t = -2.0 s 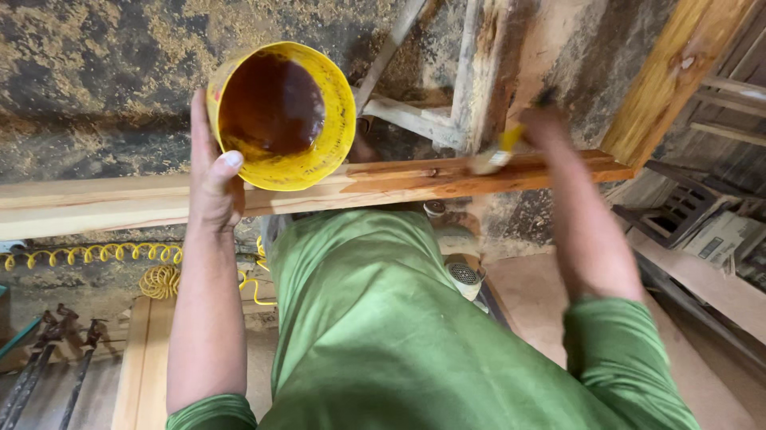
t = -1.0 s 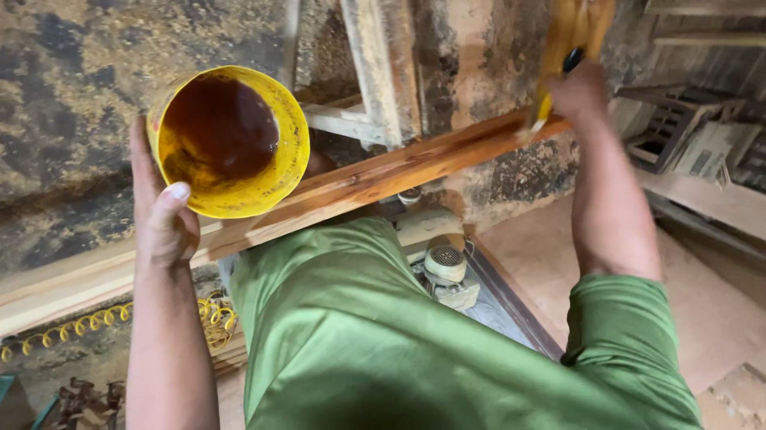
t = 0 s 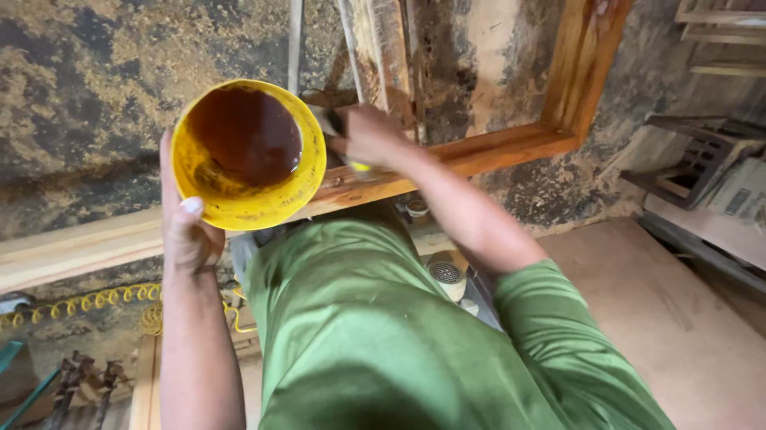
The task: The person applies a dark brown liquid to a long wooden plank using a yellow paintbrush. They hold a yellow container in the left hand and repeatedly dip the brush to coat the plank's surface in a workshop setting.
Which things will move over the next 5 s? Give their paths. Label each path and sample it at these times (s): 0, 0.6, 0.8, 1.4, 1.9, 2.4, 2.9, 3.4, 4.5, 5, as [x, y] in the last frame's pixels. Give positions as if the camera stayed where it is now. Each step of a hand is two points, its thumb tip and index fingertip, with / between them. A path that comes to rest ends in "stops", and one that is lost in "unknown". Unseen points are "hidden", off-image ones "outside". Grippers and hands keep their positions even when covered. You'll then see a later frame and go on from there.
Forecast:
yellow plastic container: [248, 154] [256, 149] [312, 119] [345, 102] [325, 120] [133, 161] outside outside outside outside
yellow paintbrush: [351, 153] [538, 3] outside outside outside [429, 139] [124, 204] [321, 155] [180, 181] [287, 182]
left hand: [202, 201]/[183, 122] [215, 197]/[181, 121] [275, 156]/[235, 91] [307, 126]/[273, 65] [276, 152]/[250, 81] [70, 239]/[79, 153] outside outside outside outside
right hand: [347, 140]/[350, 126] outside outside outside outside [431, 127]/[440, 128] [111, 183]/[137, 180] [299, 133]/[313, 129] [165, 183]/[185, 169] [279, 158]/[285, 164]

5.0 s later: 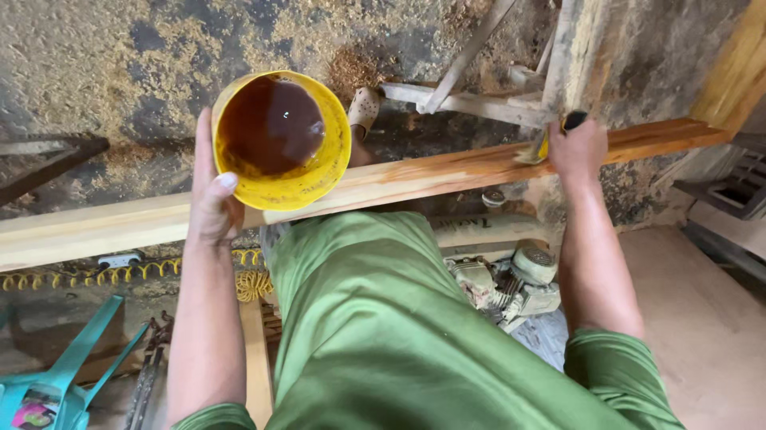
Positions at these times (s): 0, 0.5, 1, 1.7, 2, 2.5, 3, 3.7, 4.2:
yellow plastic container: [281, 141] [286, 145] [312, 149] [320, 155] [308, 148] [275, 146] [220, 156] [196, 148] [174, 167]
yellow paintbrush: [545, 142] [434, 143] [370, 151] [397, 166] [438, 167] [487, 160] [373, 171] [412, 159] [454, 145]
left hand: [237, 179]/[208, 110] [258, 183]/[209, 116] [303, 185]/[235, 118] [307, 182]/[248, 119] [289, 178]/[236, 117] [249, 187]/[201, 125] [176, 207]/[145, 135] [134, 201]/[120, 119] [123, 229]/[104, 149]
right hand: [546, 121]/[544, 127] [440, 135]/[439, 143] [369, 147]/[373, 145] [409, 162]/[411, 162] [463, 154]/[463, 159] [503, 139]/[508, 143] [379, 160]/[387, 170] [415, 142]/[419, 136] [463, 114]/[468, 121]

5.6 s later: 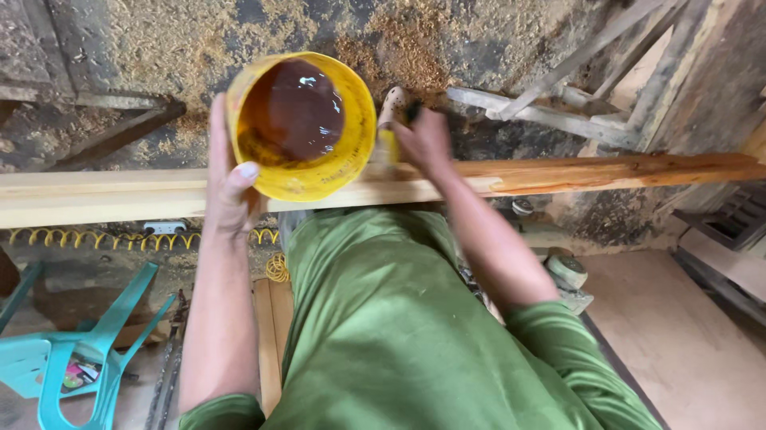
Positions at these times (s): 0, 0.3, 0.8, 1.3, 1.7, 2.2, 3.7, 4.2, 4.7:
yellow plastic container: [300, 127] [276, 131] [246, 115] [205, 105] [297, 89] [368, 112] [433, 133] [359, 134] [348, 130]
yellow paintbrush: [390, 143] [412, 143] [391, 138] [455, 147] [448, 146] [564, 128] [549, 142] [425, 136] [523, 155]
left hand: [255, 169]/[225, 93] [229, 177]/[196, 102] [193, 169]/[188, 87] [150, 152]/[142, 69] [246, 121]/[235, 39] [337, 139]/[307, 67] [418, 174]/[383, 107] [331, 176]/[295, 98] [302, 165]/[274, 87]
right hand: [400, 126]/[408, 121] [422, 117]/[432, 119] [394, 115]/[412, 108] [462, 123]/[470, 128] [476, 126]/[492, 127] [558, 120]/[562, 113] [542, 128]/[551, 125] [438, 120]/[441, 122] [528, 137]/[534, 136]

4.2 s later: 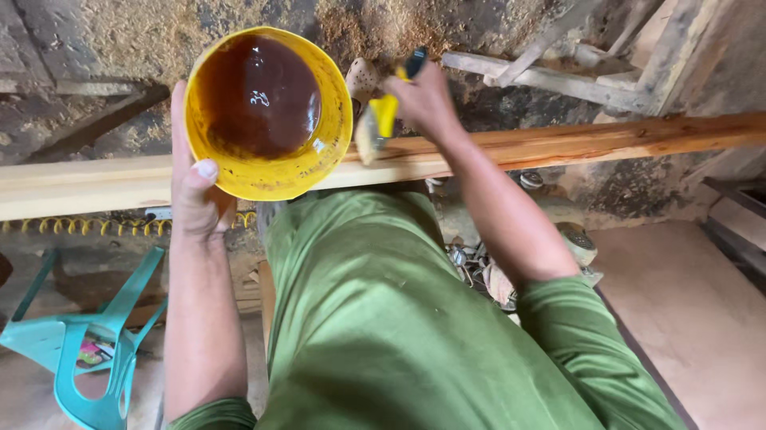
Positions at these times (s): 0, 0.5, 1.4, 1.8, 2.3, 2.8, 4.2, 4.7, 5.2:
yellow plastic container: [268, 113] [262, 109] [246, 110] [185, 121] [167, 116] [210, 126] outside outside outside
yellow paintbrush: [385, 110] [497, 126] [378, 134] [474, 102] [215, 126] [330, 133] [155, 132] [366, 122] [205, 118]
left hand: [218, 164]/[196, 75] [193, 152]/[181, 63] [178, 162]/[166, 71] [125, 167]/[98, 67] [156, 155]/[64, 58] [180, 164]/[124, 77] outside outside outside
right hand: [398, 91]/[403, 93] [502, 106]/[509, 104] [393, 116]/[400, 128] [485, 87]/[498, 96] [211, 126]/[219, 122] [355, 125]/[355, 126] [150, 119]/[164, 115] [361, 101]/[374, 98] [204, 90]/[217, 95]

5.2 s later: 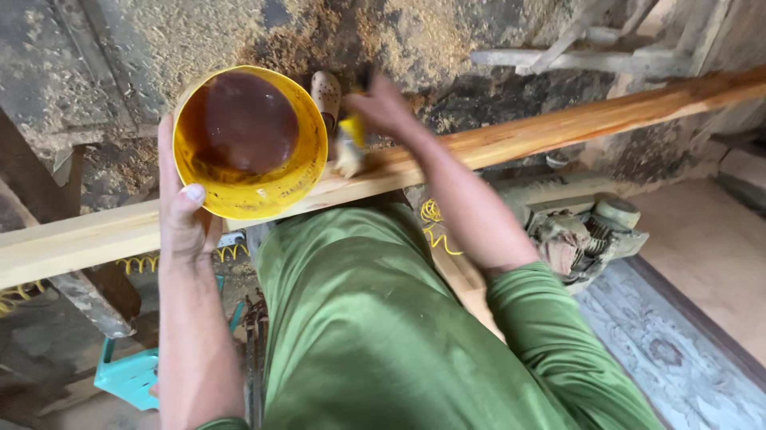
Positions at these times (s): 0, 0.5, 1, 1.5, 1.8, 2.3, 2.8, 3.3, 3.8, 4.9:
yellow plastic container: [250, 142] [327, 126] [273, 147] [158, 176] [73, 193] [69, 182] [41, 181] [77, 174] [68, 178] [114, 194]
yellow paintbrush: [353, 125] [564, 109] [392, 135] [376, 155] [231, 134] [419, 125] [272, 143] [366, 136] [395, 152] [487, 131]
left hand: [203, 190]/[176, 107] [288, 161]/[254, 92] [240, 199]/[204, 116] [89, 238]/[77, 152] outside outside outside outside outside [30, 250]/[35, 155]
right hand: [358, 101]/[361, 104] [560, 85]/[576, 88] [394, 112]/[411, 127] [378, 129]/[386, 125] [224, 115]/[231, 124] [423, 98]/[428, 102] [269, 115]/[280, 118] [361, 120]/[366, 117] [399, 126]/[413, 137] [486, 109]/[500, 113]

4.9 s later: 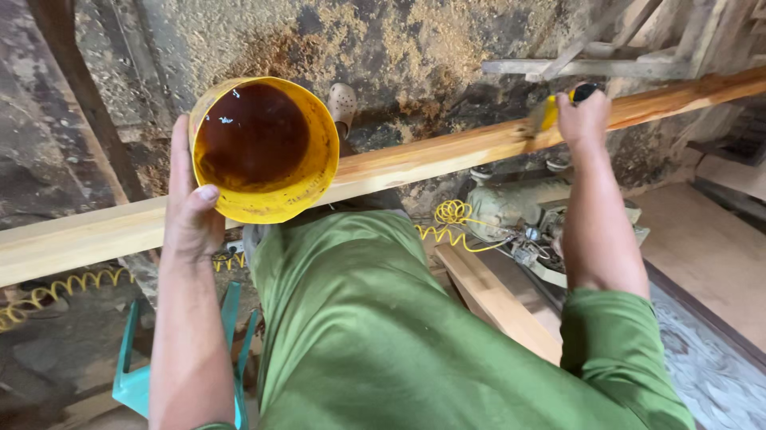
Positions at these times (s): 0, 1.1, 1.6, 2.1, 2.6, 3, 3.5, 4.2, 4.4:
yellow plastic container: [264, 149] [291, 159] [310, 173] [316, 179] [262, 195] [225, 188] [237, 162] [271, 117] [277, 113]
yellow paintbrush: [548, 113] [425, 188] [560, 169] [431, 197] [369, 202] [456, 167] [379, 129] [507, 62] [493, 67]
left hand: [215, 190]/[187, 114] [243, 200]/[219, 109] [264, 215]/[239, 122] [275, 221]/[246, 130] [212, 251]/[184, 155] [175, 253]/[144, 158] [197, 222]/[195, 164] [229, 169]/[186, 99] [236, 162]/[184, 91]
right hand: [550, 93]/[561, 97] [421, 206]/[420, 211] [575, 171]/[574, 177] [435, 207]/[438, 203] [365, 209]/[371, 205] [468, 157]/[474, 156] [377, 137]/[377, 123] [524, 49]/[531, 44] [527, 60]/[537, 56]

